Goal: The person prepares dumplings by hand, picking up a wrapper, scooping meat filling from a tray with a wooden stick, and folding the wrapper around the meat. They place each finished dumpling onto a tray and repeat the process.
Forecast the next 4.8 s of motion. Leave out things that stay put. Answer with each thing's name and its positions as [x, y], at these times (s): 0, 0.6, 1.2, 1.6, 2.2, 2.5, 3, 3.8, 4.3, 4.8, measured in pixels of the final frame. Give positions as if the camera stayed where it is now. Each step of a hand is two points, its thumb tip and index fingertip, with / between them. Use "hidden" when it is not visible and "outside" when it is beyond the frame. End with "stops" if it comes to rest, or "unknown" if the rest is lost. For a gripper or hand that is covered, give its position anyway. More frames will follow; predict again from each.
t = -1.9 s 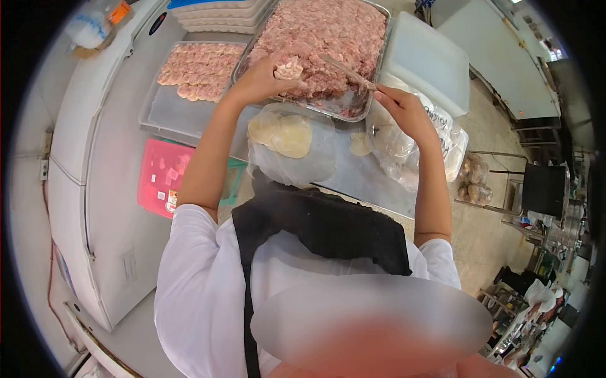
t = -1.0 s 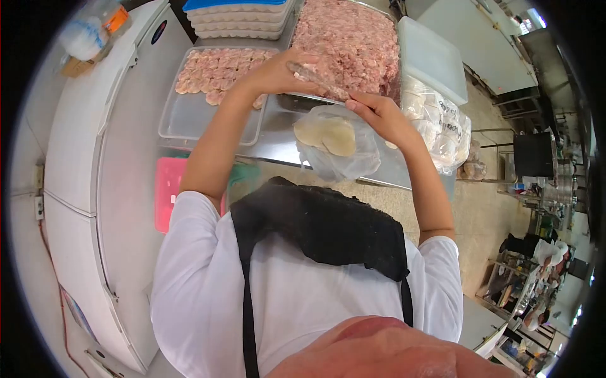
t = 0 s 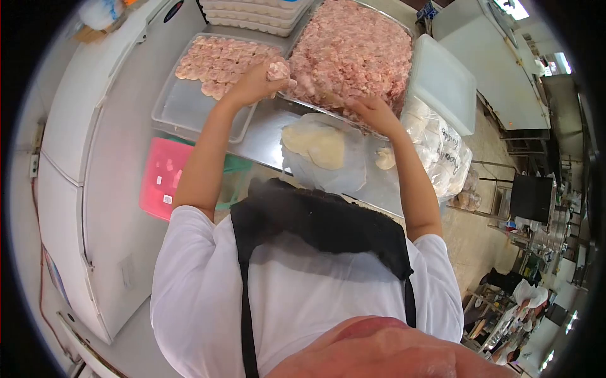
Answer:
wooden filling stick: [333, 97] [378, 102] [372, 95] [283, 78] [355, 122] [378, 121] [412, 88] [392, 125] [374, 109] [373, 113]
meat dumpling in round wrapper: [278, 71] [347, 84] [321, 77] [245, 78] [187, 87] [198, 84] hidden hidden hidden hidden
meat dumpling in round wrapper: hidden hidden hidden hidden hidden hidden hidden [318, 120] [309, 74] [304, 53]
left hand: [294, 86]/[287, 75] [369, 108]/[365, 77] [332, 95]/[325, 71] [255, 96]/[252, 70] [190, 95]/[181, 77] [202, 89]/[192, 70] [290, 118]/[295, 97] [313, 113]/[313, 111] [302, 66]/[306, 61] [293, 42]/[301, 38]
right hand: [350, 101]/[351, 110] [399, 123]/[395, 112] [402, 118]/[401, 112] [319, 98]/[321, 86] [357, 146]/[356, 141] [378, 150]/[373, 150] [420, 90]/[430, 94] [405, 130]/[408, 129] [388, 120]/[387, 121] [380, 115]/[391, 119]

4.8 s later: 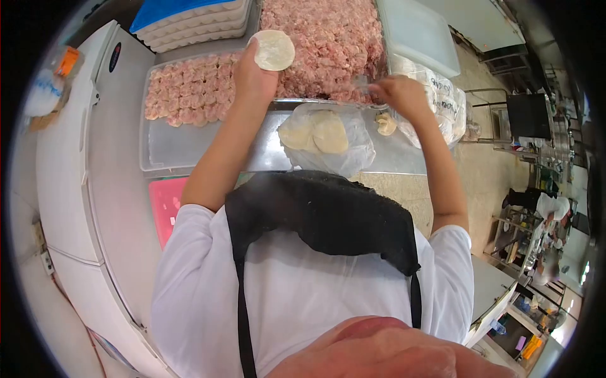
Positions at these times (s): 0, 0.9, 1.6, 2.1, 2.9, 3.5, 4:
wooden filling stick: [364, 87] [359, 89] [335, 75] [369, 73] [373, 84] [339, 93] [350, 101]
meat dumpling in round wrapper: [273, 50] [285, 65] [302, 58] [337, 71] [361, 78] [307, 89] [157, 126]
left hand: [257, 43]/[263, 35] [251, 50]/[280, 44] [279, 37]/[303, 30] [354, 91]/[343, 55] [382, 99]/[364, 72] [336, 109]/[313, 72] [165, 130]/[148, 119]
right hand: [372, 88]/[383, 88] [382, 91]/[390, 92] [376, 96]/[372, 82] [408, 96]/[398, 82] [410, 98]/[399, 84] [380, 111]/[371, 94] [364, 135]/[356, 128]

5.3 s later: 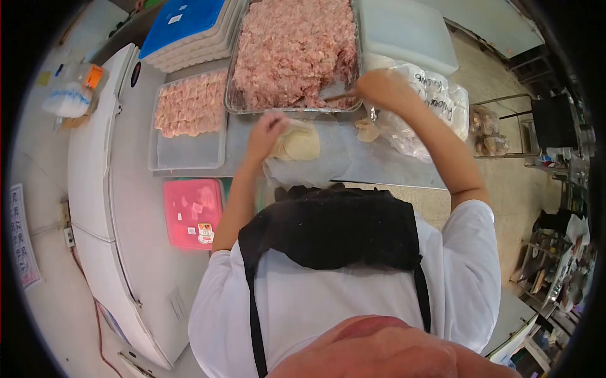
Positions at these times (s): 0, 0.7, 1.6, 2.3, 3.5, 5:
wooden filling stick: [339, 96] [331, 102] [322, 93] [280, 70] [311, 51] [262, 93]
meat dumpling in round wrapper: [289, 129] [236, 75] [252, 60] [247, 68] [256, 54] [244, 88]
left hand: [282, 123]/[283, 120] [219, 71]/[229, 63] [224, 55]/[247, 45] [212, 61]/[244, 49] [243, 41]/[257, 30] [260, 101]/[254, 79]
right hand: [362, 92]/[367, 93] [338, 102]/[355, 105] [329, 95]/[345, 98] [312, 77]/[316, 70] [339, 62]/[343, 60] [306, 104]/[305, 88]

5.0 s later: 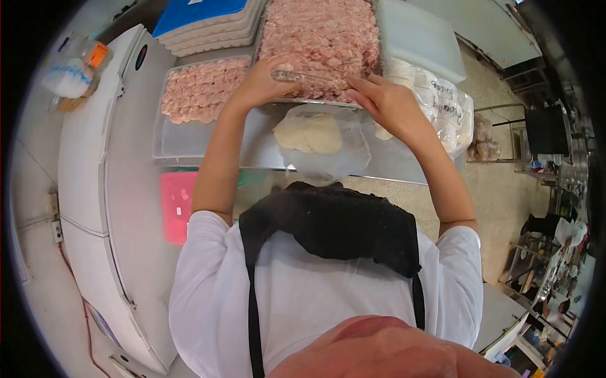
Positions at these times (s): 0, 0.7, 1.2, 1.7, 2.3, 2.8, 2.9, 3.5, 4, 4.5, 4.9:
wooden filling stick: [311, 78] [319, 97] [326, 102] [314, 103] [324, 109] [332, 109] [335, 110] [346, 102] [368, 76] [357, 98] [345, 100]
meat dumpling in round wrapper: [284, 73] [163, 122] [162, 122] hidden hidden hidden hidden hidden hidden hidden hidden
meat dumpling in round wrapper: hidden hidden hidden hidden hidden hidden hidden [307, 140] [327, 135] [328, 129] [289, 94]
left hand: [302, 87]/[294, 66] [171, 126]/[161, 115] [166, 125]/[159, 113] [175, 123]/[168, 108] [194, 121]/[192, 103] [201, 118]/[199, 100] [203, 120]/[200, 102] [224, 116]/[221, 92] [316, 141]/[320, 126] [320, 125]/[319, 121] [283, 90]/[283, 83]
right hand: [355, 95]/[353, 80] [331, 122]/[334, 116] [336, 136]/[334, 129] [322, 132]/[320, 127] [333, 146]/[331, 139] [340, 150]/[339, 143] [342, 151]/[340, 144] [358, 135]/[355, 132] [388, 76]/[397, 78] [378, 106]/[379, 106] [360, 105]/[366, 105]

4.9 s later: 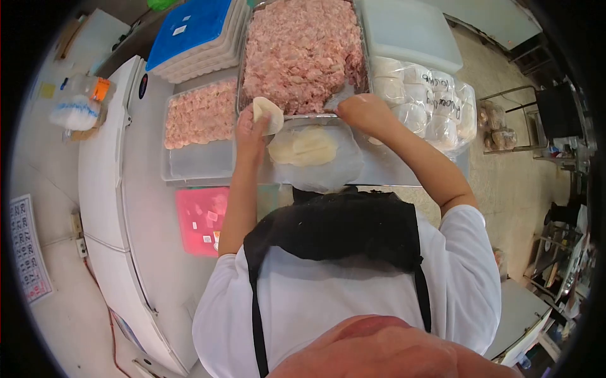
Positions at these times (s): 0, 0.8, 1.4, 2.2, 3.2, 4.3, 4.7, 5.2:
wooden filling stick: [329, 111] [336, 80] [326, 77] [317, 85] [289, 94] [330, 131] [355, 96] [345, 109]
meat dumpling in round wrapper: [268, 115] [287, 76] [287, 68] [288, 81] [262, 92] [227, 143] stops
left hand: [262, 112]/[263, 104] [265, 61]/[288, 57] [247, 51]/[282, 47] [300, 93]/[297, 73] [279, 107]/[277, 83] [233, 150]/[221, 125] [232, 149]/[220, 127] [316, 152]/[317, 139]
right hand: [344, 114]/[351, 113] [351, 92]/[353, 96] [356, 94]/[355, 82] [353, 92]/[349, 83] [334, 109]/[334, 94] [344, 168]/[349, 157] [378, 106]/[388, 106] [363, 110]/[365, 108]

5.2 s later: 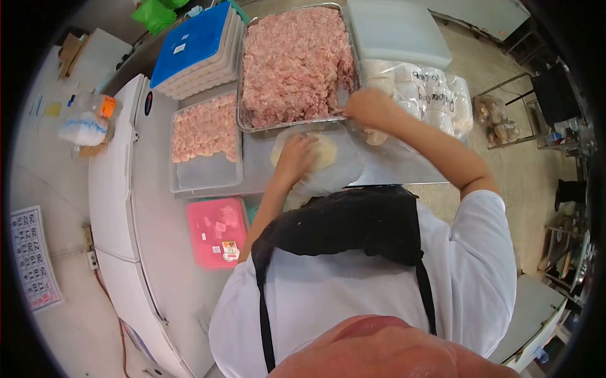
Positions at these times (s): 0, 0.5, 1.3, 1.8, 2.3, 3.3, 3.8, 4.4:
wooden filling stick: [338, 112] [343, 84] [325, 107] [308, 90] [295, 68] [285, 83] [309, 83] [340, 71]
meat dumpling in round wrapper: [319, 151] [289, 140] [274, 120] [290, 88] [264, 85] [262, 79] [287, 85] [283, 95]
left hand: [314, 155]/[314, 143] [281, 129]/[285, 128] [261, 111]/[272, 105] [253, 75]/[282, 68] [245, 77]/[255, 70] [236, 66]/[263, 61] [307, 97]/[298, 75] [299, 98]/[284, 72]
right hand: [356, 111]/[358, 109] [355, 86]/[361, 87] [338, 110]/[345, 114] [324, 102]/[325, 93] [329, 87]/[324, 73] [321, 94]/[319, 80] [350, 93]/[345, 86] [373, 83]/[369, 79]

